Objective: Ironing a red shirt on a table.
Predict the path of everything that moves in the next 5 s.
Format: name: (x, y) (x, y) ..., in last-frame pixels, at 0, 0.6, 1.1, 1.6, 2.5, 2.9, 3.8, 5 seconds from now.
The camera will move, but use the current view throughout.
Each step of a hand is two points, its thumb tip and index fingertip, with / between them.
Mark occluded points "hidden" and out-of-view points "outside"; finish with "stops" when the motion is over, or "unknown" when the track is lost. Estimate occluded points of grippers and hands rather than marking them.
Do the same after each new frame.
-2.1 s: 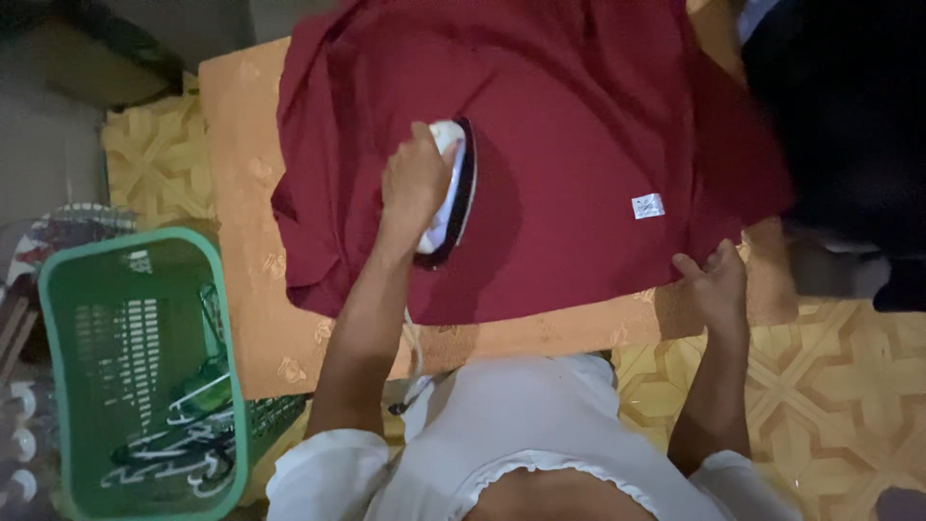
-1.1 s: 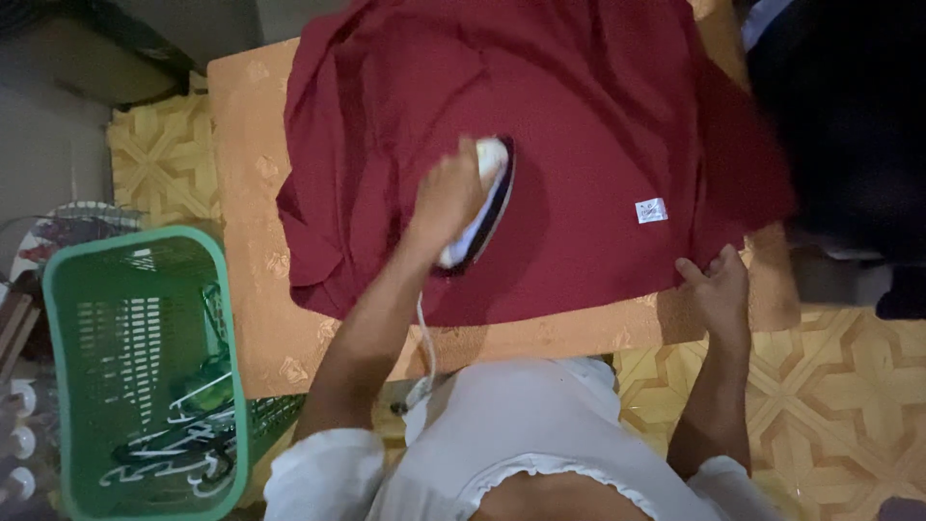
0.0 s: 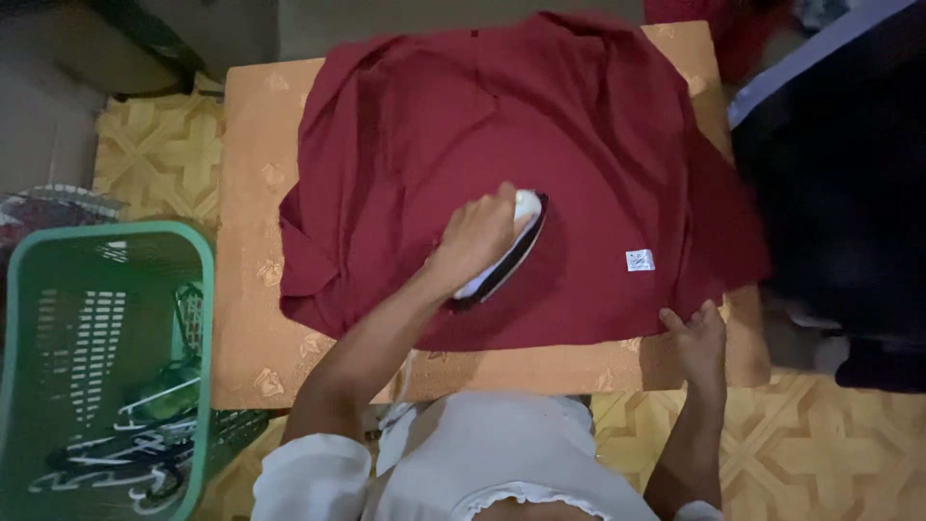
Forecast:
white and black clothes iron: (501, 247) (494, 289) (491, 301) (505, 295) (472, 292) (498, 202) (471, 172) (505, 226)
left hand: (526, 217)/(505, 209) (541, 295)/(523, 281) (537, 294)/(522, 274) (553, 292)/(538, 275) (498, 274)/(479, 259) (531, 162)/(508, 155) (494, 130)/(474, 117) (534, 194)/(518, 180)

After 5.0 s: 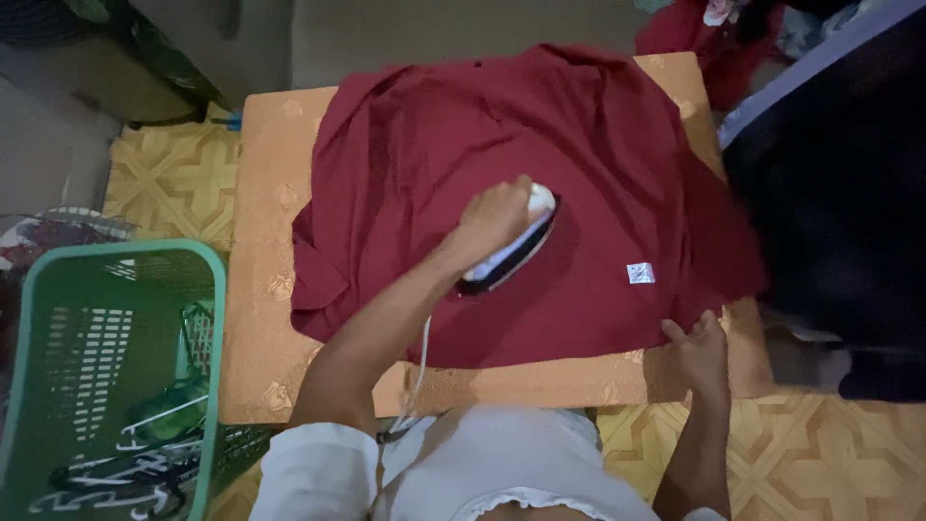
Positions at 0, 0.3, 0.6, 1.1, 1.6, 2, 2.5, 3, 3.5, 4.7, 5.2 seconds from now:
white and black clothes iron: (511, 240) (469, 182) (478, 202) (530, 222) (496, 290) (450, 295) (521, 279) (469, 270) (478, 188) (205, 143) (210, 150)
left hand: (539, 209)/(522, 196) (487, 141)/(467, 132) (496, 168)/(481, 154) (570, 193)/(556, 180) (535, 272)/(518, 261) (466, 264)/(443, 258) (568, 262)/(553, 250) (490, 247)/(470, 235) (494, 145)/(468, 132) (183, 162)/(156, 161) (195, 178)/(171, 173)

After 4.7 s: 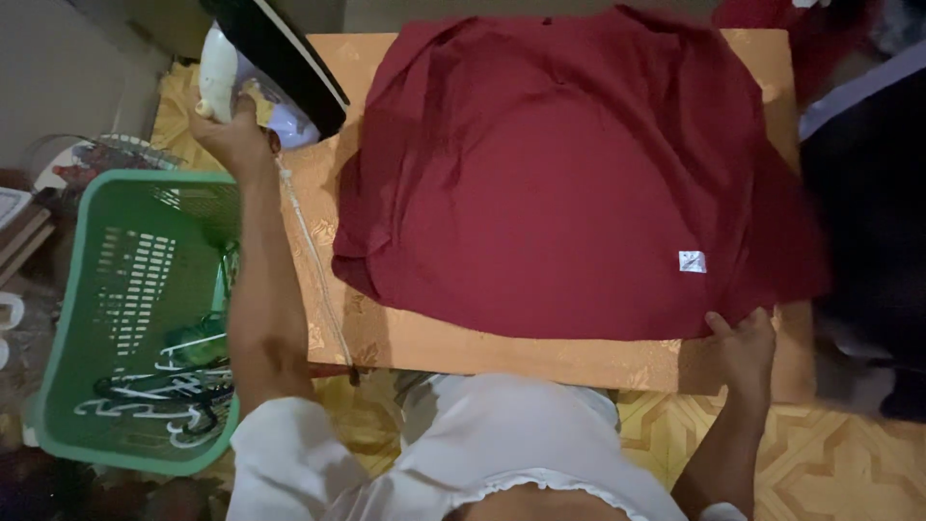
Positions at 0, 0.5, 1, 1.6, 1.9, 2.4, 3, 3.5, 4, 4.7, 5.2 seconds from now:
white and black clothes iron: (272, 75) (274, 84) (278, 110) stops
red shirt: (567, 179) (567, 179) (567, 179) (567, 179) (567, 179) (561, 185) (567, 243) (564, 241) (559, 199) (540, 212) (541, 228)
left hand: (246, 94)/(221, 90) (254, 113)/(231, 105) (267, 133)/(260, 134) (329, 202)/(323, 203) (389, 160)/(372, 152) (416, 90)/(411, 83) (373, 210)/(371, 194) (457, 209)/(441, 144) (410, 119)/(420, 95) (378, 233)/(385, 212) (430, 310)/(440, 304)
right hand: (715, 319)/(725, 311) (717, 320)/(730, 311) (717, 320)/(730, 311) (781, 257)/(801, 265) (743, 124)/(762, 103) (717, 96)/(717, 86) (795, 227)/(806, 211) (735, 183)/(773, 152) (756, 156)/(762, 127) (733, 272)/(743, 241) (772, 247)/(792, 222)

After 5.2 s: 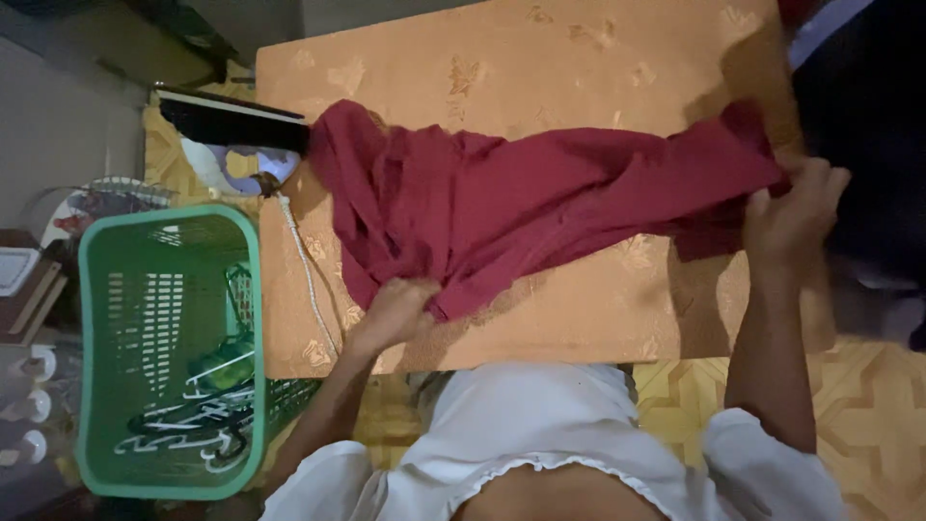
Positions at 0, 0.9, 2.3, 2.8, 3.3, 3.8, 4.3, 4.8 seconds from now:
red shirt: (528, 205) (527, 249) (536, 237) (472, 232) (579, 194) (568, 200) (578, 192) (544, 201)
left hand: (426, 308)/(436, 300) (419, 206)/(411, 201) (530, 110)/(535, 101) (382, 126)/(381, 130) (428, 222)/(417, 223) (477, 98)/(465, 53) (363, 106)/(362, 101) (363, 184)/(360, 177)
right hand: (769, 192)/(787, 163) (736, 248)/(716, 251) (680, 243)/(659, 224) (542, 277)/(542, 254) (749, 158)/(752, 143) (715, 288)/(719, 264) (859, 126)/(864, 102) (695, 178)/(726, 177)

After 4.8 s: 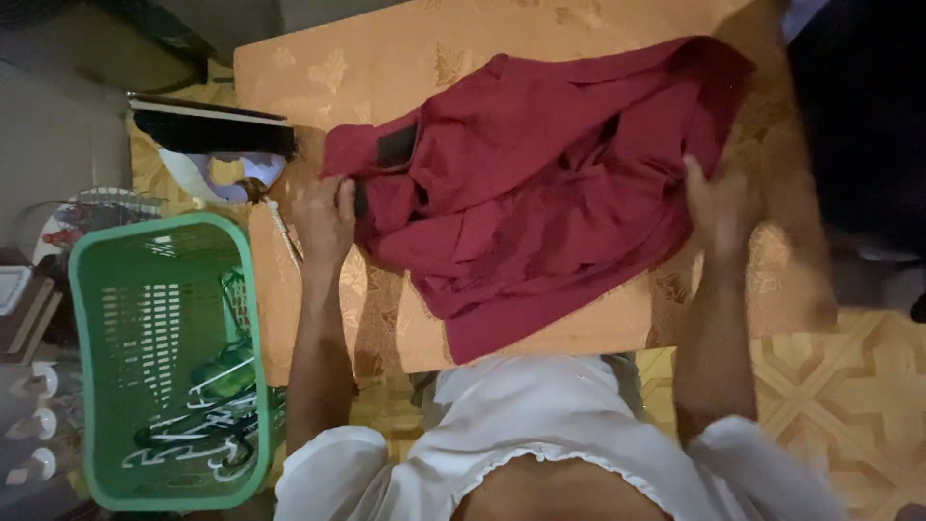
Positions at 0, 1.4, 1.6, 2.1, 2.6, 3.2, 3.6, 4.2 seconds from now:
red shirt: (535, 191) (522, 115) (518, 117) (536, 126) (541, 158) (541, 160) (540, 155) (537, 164)
left hand: (348, 185)/(344, 178) (385, 197)/(347, 177) (386, 226)/(357, 191) (299, 213)/(286, 176) (378, 267)/(360, 263) (427, 242)/(416, 252) (386, 243)/(396, 238) (365, 252)/(366, 241)
right hand: (689, 160)/(721, 156) (674, 149)/(699, 140) (592, 244)/(602, 208) (803, 225)/(819, 197) (744, 232)/(770, 222) (682, 282)/(699, 305) (729, 274)/(727, 263) (702, 276)/(709, 260)

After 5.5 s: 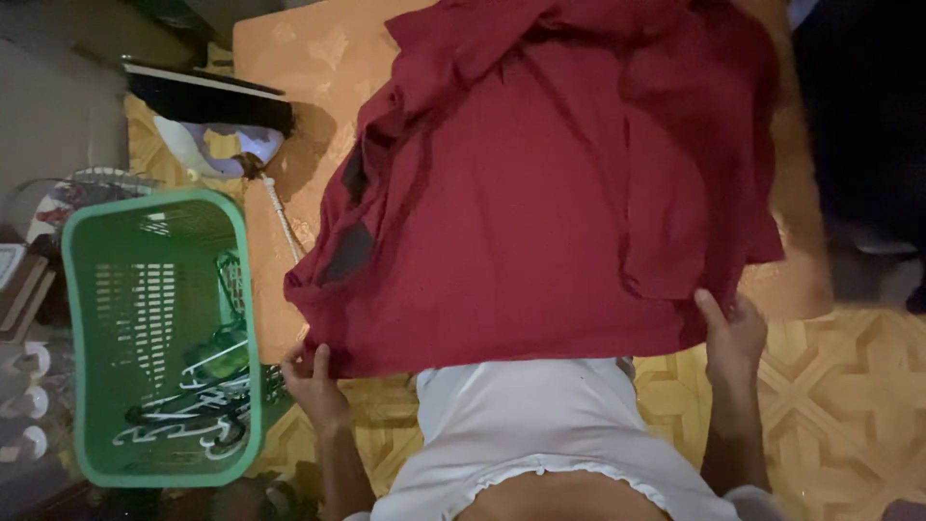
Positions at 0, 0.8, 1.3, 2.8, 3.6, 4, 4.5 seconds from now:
left hand: (323, 350)/(307, 344) (318, 300)/(295, 291) (408, 126)/(383, 107) (443, 105)/(422, 70) (452, 297)/(422, 249) (423, 309)/(386, 275) (397, 304)/(359, 279)
right hand: (706, 299)/(707, 295) (761, 303)/(784, 296) (628, 106)/(641, 89) (598, 58)/(625, 14) (591, 198)/(613, 149) (615, 217)/(652, 170) (632, 243)/(679, 211)

